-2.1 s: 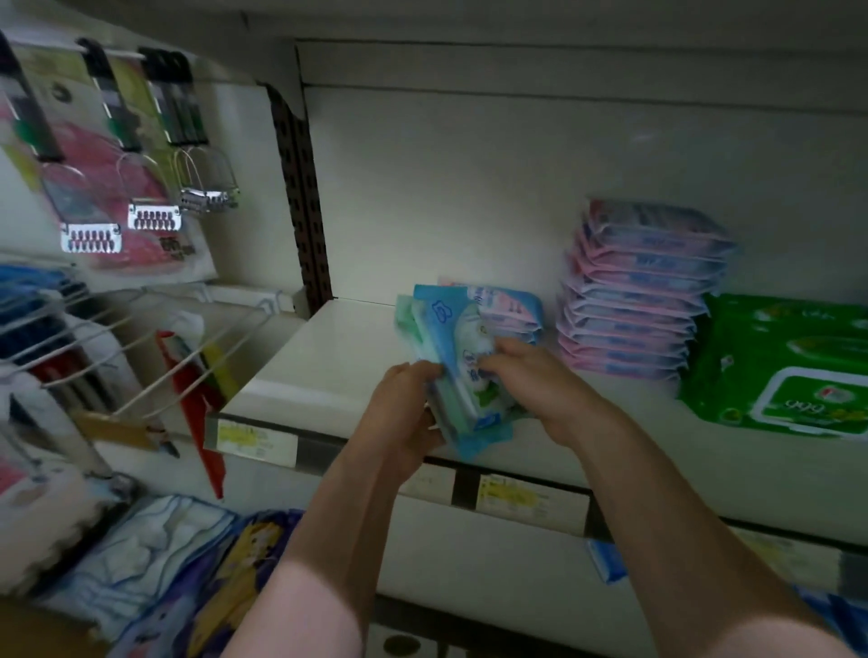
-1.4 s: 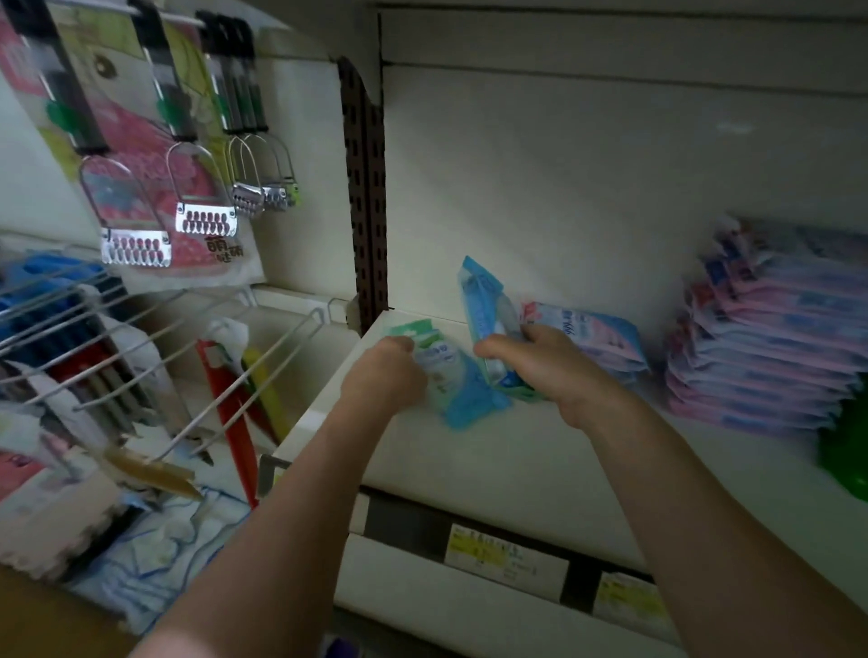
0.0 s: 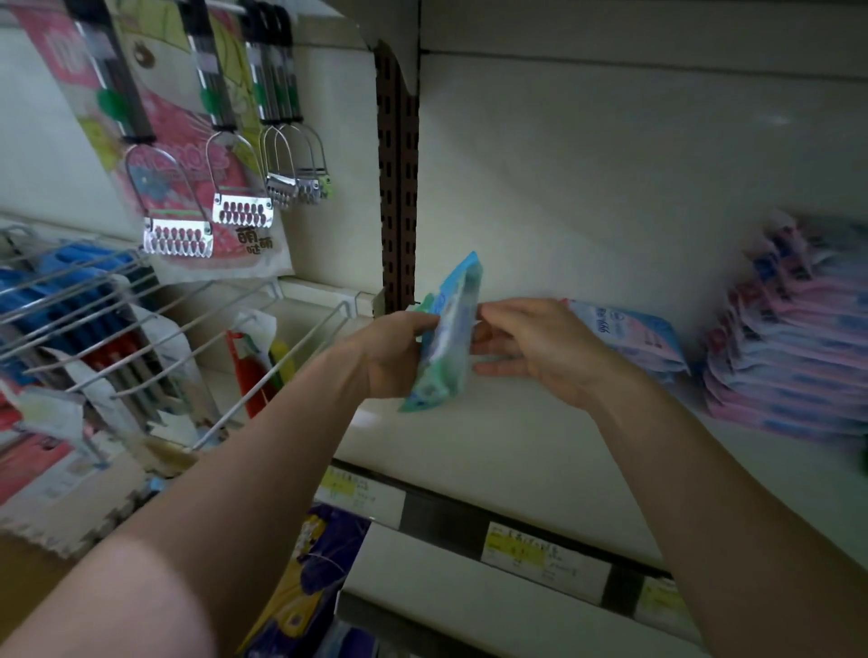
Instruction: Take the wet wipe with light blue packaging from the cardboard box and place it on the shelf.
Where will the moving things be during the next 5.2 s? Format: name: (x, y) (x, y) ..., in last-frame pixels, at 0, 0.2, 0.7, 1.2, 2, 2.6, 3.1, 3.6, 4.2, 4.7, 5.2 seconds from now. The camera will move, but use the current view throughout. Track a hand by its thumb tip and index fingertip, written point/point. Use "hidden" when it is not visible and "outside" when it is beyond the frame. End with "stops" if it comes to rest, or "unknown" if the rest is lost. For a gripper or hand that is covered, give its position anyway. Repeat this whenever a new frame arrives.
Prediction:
light blue and green wet wipe pack: (445, 332) (438, 342) (469, 320) (477, 294) (458, 322) (467, 323) (470, 319) (465, 319) (472, 329) (472, 329) hidden
left hand: (445, 325)/(462, 343) (453, 329)/(471, 359) (403, 280)/(423, 324) (431, 286)/(438, 287) (413, 308)/(404, 304) (457, 318)/(455, 288) (449, 337)/(455, 285) (449, 343)/(447, 293) (544, 475)/(555, 450) outside unknown
right hand: (475, 315)/(460, 318) (489, 314)/(483, 262) (511, 318)/(522, 309) (537, 316)/(524, 303) (500, 343)/(499, 313) (498, 339)/(499, 313) (503, 342)/(504, 311) (492, 328)/(484, 306) (596, 484)/(580, 460) outside unknown

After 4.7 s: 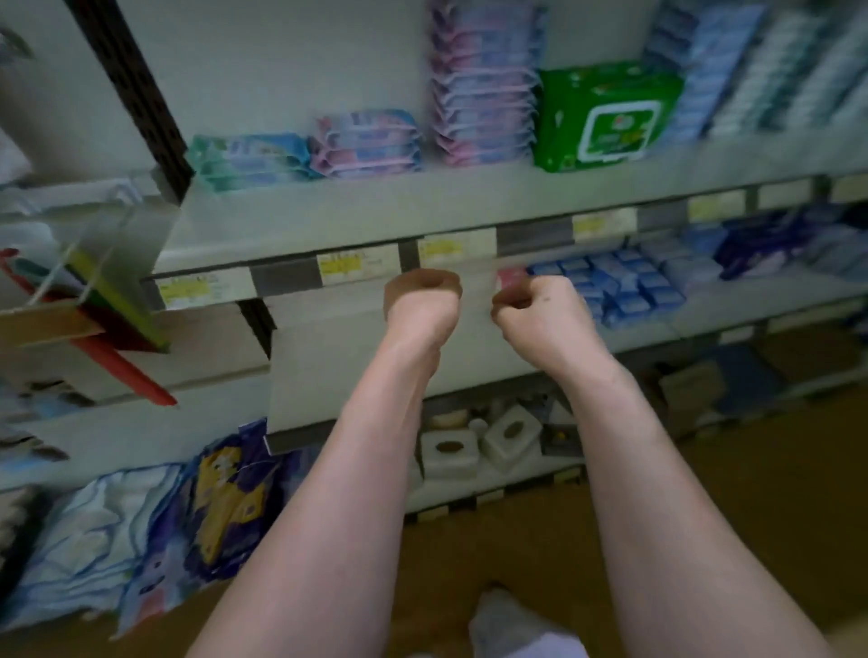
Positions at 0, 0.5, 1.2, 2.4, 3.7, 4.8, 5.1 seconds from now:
light blue and green wet wipe pack: hidden hidden hidden outside outside outside (762, 369)
left hand: (452, 284)/(464, 280) (707, 543)/(740, 552) outside outside outside outside (848, 466)/(770, 364)
right hand: (500, 305)/(488, 302) (749, 584)/(728, 577) outside outside outside outside (816, 414)/(795, 393)

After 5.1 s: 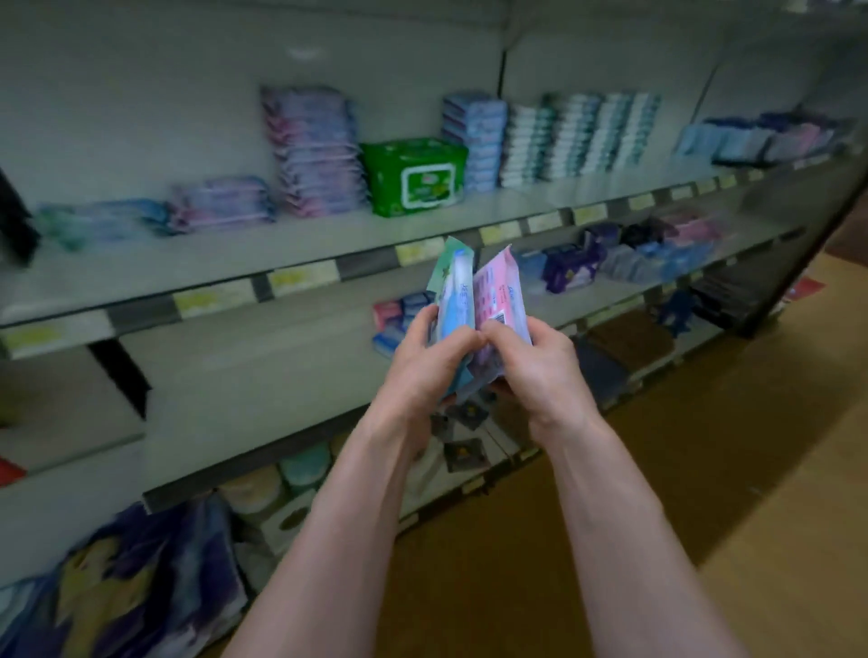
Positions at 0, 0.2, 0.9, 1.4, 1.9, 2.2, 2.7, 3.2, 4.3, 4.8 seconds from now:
light blue and green wet wipe pack: (454, 305) (341, 275) (199, 195) (203, 211) (181, 201) (164, 215) (156, 220) (166, 219) (77, 193) (98, 209)
pink and light blue wet wipe pack: (499, 305) (371, 264) (217, 156) (183, 157) (161, 152) (193, 155) (191, 171) (207, 170) stops
left hand: (488, 344)/(473, 307) (371, 302)/(358, 269) (242, 200)/(233, 193) (214, 184)/(217, 172) (189, 177)/(196, 168) (179, 197)/(177, 188) (169, 200)/(169, 195) (182, 211)/(186, 201) (41, 187)/(37, 179) (80, 230)/(66, 191)
right hand: (486, 326)/(480, 318) (369, 290)/(359, 286) (232, 184)/(221, 177) (224, 187)/(208, 170) (196, 180)/(180, 157) (217, 174)/(202, 155) (216, 190)/(196, 172) (110, 166)/(116, 153) (105, 192)/(100, 172) (138, 212)/(113, 188)

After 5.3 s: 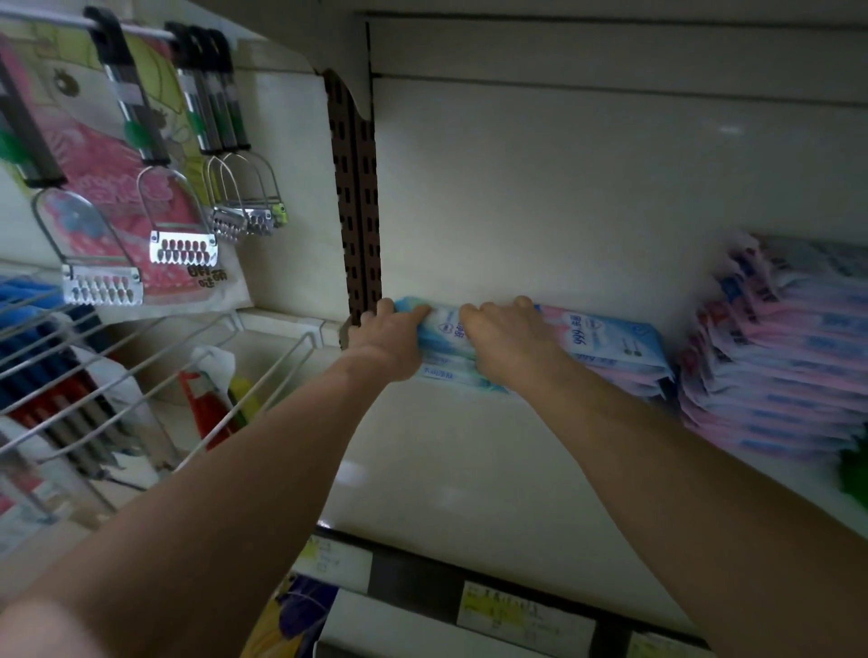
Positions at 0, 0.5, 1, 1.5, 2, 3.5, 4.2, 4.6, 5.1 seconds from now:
left hand: (410, 347)/(425, 301) (451, 379)/(451, 355) (582, 534)/(584, 495) outside unknown
right hand: (483, 341)/(468, 316) (507, 405)/(493, 398) (614, 613)/(588, 590) outside unknown

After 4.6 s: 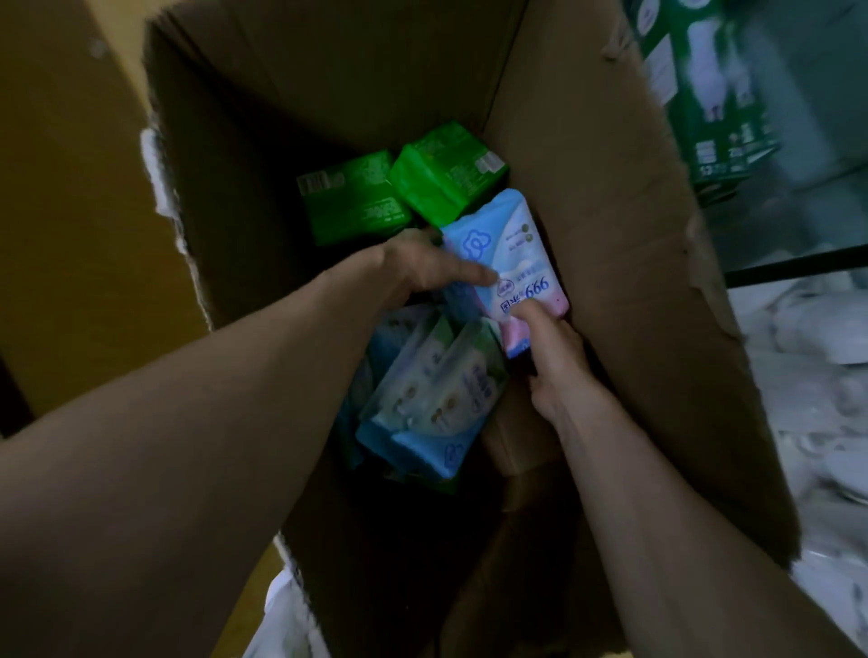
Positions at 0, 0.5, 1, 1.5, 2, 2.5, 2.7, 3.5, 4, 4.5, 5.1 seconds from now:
pink and light blue wet wipe pack: (509, 265) (534, 228) hidden hidden hidden hidden hidden hidden hidden hidden hidden
pink and light blue wet wipe pack: (464, 292) (468, 338) (398, 483) hidden hidden hidden hidden hidden hidden hidden hidden
left hand: (497, 282)/(476, 264) (493, 255)/(518, 284) (395, 238)/(489, 277) unknown
right hand: (510, 311)/(509, 301) (522, 294)/(528, 259) (580, 513)/(592, 506) unknown

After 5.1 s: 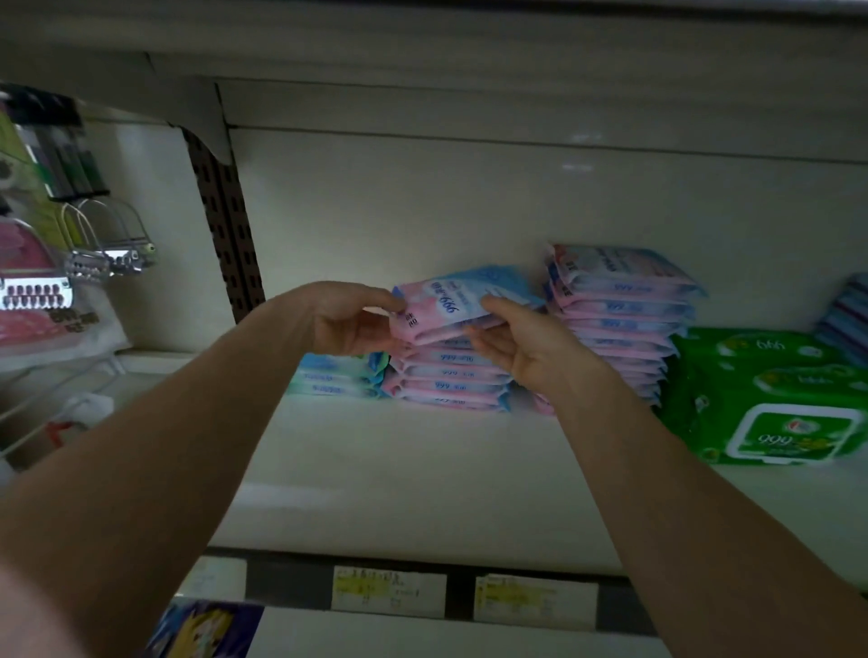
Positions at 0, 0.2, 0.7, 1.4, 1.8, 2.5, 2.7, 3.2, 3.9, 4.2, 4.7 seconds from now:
left hand: (405, 315)/(406, 318) (406, 314)/(404, 294) (455, 323)/(449, 300) (406, 322)/(422, 291) (444, 326)/(452, 297) (434, 345)/(445, 285) (433, 345)/(441, 286) (463, 409)/(452, 372) outside/(533, 630) outside unknown
right hand: (476, 300)/(479, 307) (481, 317)/(481, 333) (488, 320)/(486, 308) (514, 331)/(492, 325) (503, 316)/(490, 304) (493, 351)/(469, 306) (489, 344)/(466, 307) (512, 411)/(500, 392) outside outside unknown

